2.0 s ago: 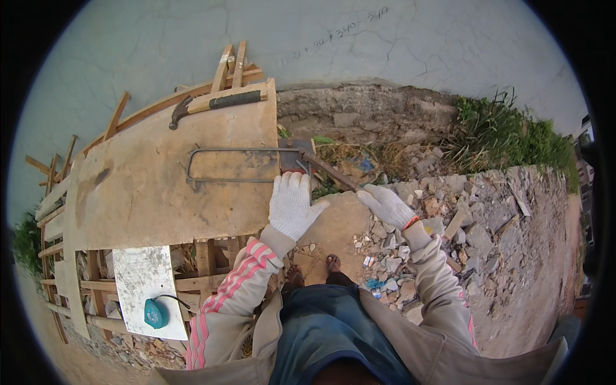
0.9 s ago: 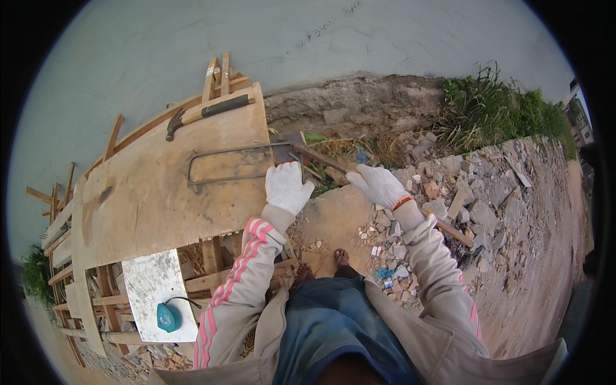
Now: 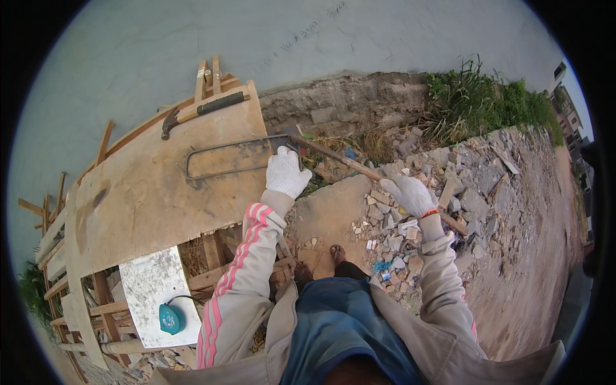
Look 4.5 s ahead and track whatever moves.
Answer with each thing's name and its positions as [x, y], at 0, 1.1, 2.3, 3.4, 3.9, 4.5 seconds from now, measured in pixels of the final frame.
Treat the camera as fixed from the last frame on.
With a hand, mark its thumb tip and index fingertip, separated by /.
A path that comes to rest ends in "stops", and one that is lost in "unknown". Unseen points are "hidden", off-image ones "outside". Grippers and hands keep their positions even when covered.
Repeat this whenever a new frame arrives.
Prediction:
long rusty rebar bending bar: [380, 179] [376, 177] [372, 178] [385, 179] [387, 181] [355, 146]
left hand: [304, 173]/[293, 160] [294, 171]/[295, 162] [314, 171]/[294, 161] [300, 153]/[294, 156] [299, 154]/[295, 157] [220, 153]/[206, 150]
right hand: [382, 183]/[390, 186] [385, 193]/[395, 191] [382, 193]/[393, 194] [376, 182]/[390, 184] [375, 187]/[389, 188] [354, 177]/[361, 183]

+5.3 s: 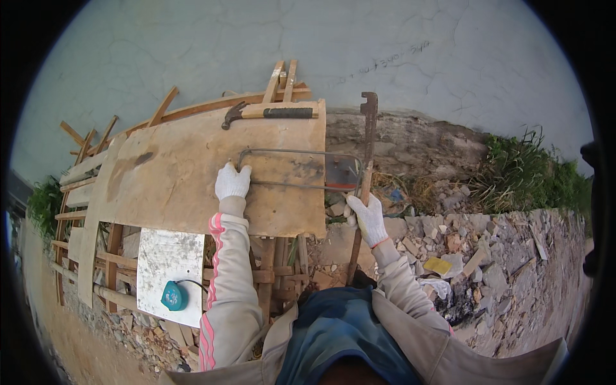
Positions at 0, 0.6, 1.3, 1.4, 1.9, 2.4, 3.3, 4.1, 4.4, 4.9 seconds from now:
rectangular rebar stirrup: [299, 169] [313, 207] [323, 234] [323, 235] [327, 234] [331, 232] [330, 228] [313, 236] stops
long rusty rebar bending bar: [366, 188] [365, 151] [342, 163] [342, 164] [344, 162] [349, 158] [396, 168] [394, 154] [393, 147] [386, 142]
left hand: [247, 169]/[233, 168] [265, 253]/[271, 261] [299, 297]/[312, 299] [297, 295]/[311, 298] [296, 295]/[309, 297] [295, 289]/[307, 294] [290, 291]/[301, 295] [281, 293]/[292, 295] [280, 291]/[294, 294] [281, 290]/[283, 294]
right hand: [351, 196]/[350, 202] [363, 166]/[362, 169] [348, 175]/[352, 173] [348, 176]/[353, 174] [351, 177]/[357, 175] [356, 177]/[364, 177] [415, 175]/[417, 172] [407, 154]/[410, 151] [401, 147]/[403, 140] [393, 142]/[395, 134]

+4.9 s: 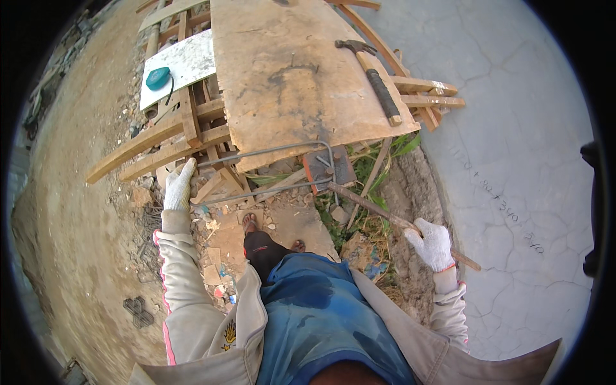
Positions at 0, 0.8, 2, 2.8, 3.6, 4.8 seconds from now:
long rusty rebar bending bar: [403, 223] [396, 231] [344, 291] [336, 296] [315, 304] [245, 277]
left hand: [193, 160]/[194, 165] [193, 155]/[194, 168] [217, 157]/[215, 170] [214, 148]/[216, 163] [218, 153]/[216, 165] [223, 155]/[220, 169]
right hand: [405, 233]/[418, 233] [393, 238]/[406, 240] [334, 286]/[353, 289] [328, 276]/[343, 283] [287, 378]/[283, 376] [204, 321]/[197, 318]

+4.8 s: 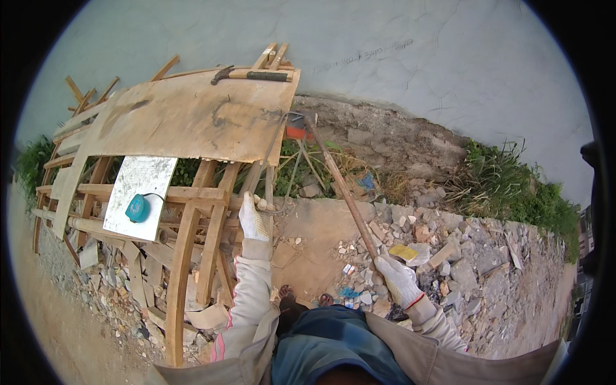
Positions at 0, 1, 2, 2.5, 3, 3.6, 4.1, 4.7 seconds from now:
rectangular rebar stirrup: [274, 159] [277, 162] [282, 161] [288, 160] [303, 239] hidden hidden hidden
long rusty rebar bending bar: [350, 202] [316, 213] [278, 202] [317, 201] [397, 217] [358, 238] [353, 250] [356, 221]
left hand: [244, 192]/[253, 200] [251, 193]/[260, 202] [258, 198]/[261, 203] [265, 202]/[267, 199] [278, 269]/[277, 268] [274, 345]/[284, 342] [286, 287]/[283, 286] [282, 295]/[279, 296]
right hand: [377, 259]/[372, 270] [304, 276]/[312, 289] [238, 269]/[242, 274] [302, 282]/[307, 285] [380, 226]/[383, 234] [362, 250]/[368, 246] [363, 258]/[368, 254] [355, 236]/[360, 234]

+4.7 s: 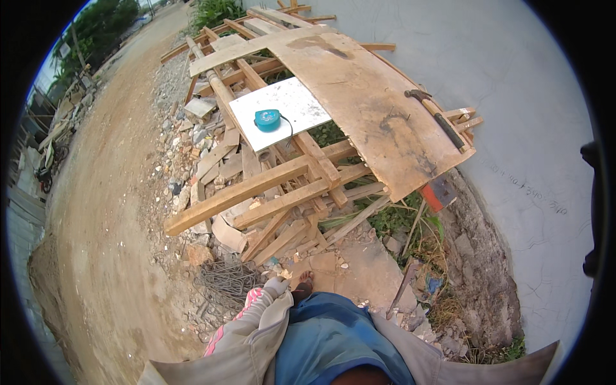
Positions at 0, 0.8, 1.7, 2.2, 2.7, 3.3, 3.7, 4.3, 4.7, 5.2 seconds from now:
long rusty rebar bending bar: [395, 301] [378, 152] [378, 144] stops
claw hammer with black grip: [438, 116] [438, 116] [434, 116] [449, 135] [494, 173] [480, 234] [473, 213] [466, 193] [462, 190] [463, 188]
left hand: [290, 283]/[287, 282] [283, 281]/[283, 284] [304, 275]/[303, 277] [333, 251]/[329, 249] [335, 179]/[332, 178] [438, 257]/[437, 248] [410, 203]/[405, 204] [398, 194]/[393, 199] [396, 199]/[395, 206] [408, 200]/[395, 201]
right hand: [381, 310]/[385, 312] [352, 131]/[355, 125] [439, 136]/[445, 127] [458, 155]/[458, 147] [477, 193]/[470, 180] [463, 240]/[462, 233] [472, 231]/[469, 229] [465, 203]/[460, 206] [464, 198]/[457, 201] [467, 197]/[457, 197]

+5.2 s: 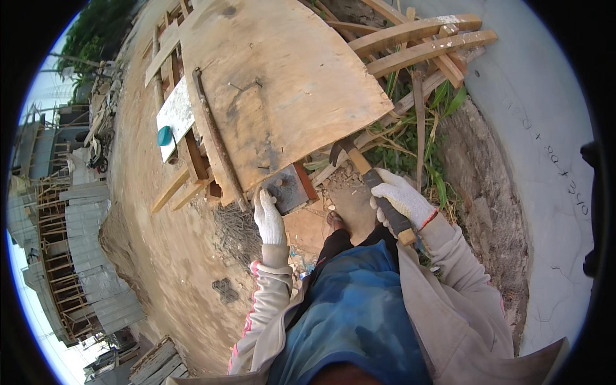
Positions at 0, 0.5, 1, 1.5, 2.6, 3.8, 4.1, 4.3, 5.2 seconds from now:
claw hammer with black grip: [369, 174] [377, 207] [366, 164] [335, 143] [326, 146] [213, 267] [215, 266] [216, 243] [228, 240]
left hand: [262, 194]/[263, 189] [380, 208]/[380, 182] [371, 179]/[354, 162] [280, 208]/[257, 198] [291, 196]/[266, 187] [291, 224]/[307, 227] [290, 206]/[302, 206] [281, 210]/[291, 203] [312, 190]/[321, 187]
right hand: [377, 189]/[369, 182] [400, 213]/[387, 217] [365, 116]/[365, 102] [327, 89]/[331, 90] [304, 137]/[311, 122] [219, 297]/[223, 270] [215, 272]/[205, 259] [209, 255]/[196, 244] [217, 256]/[205, 246]

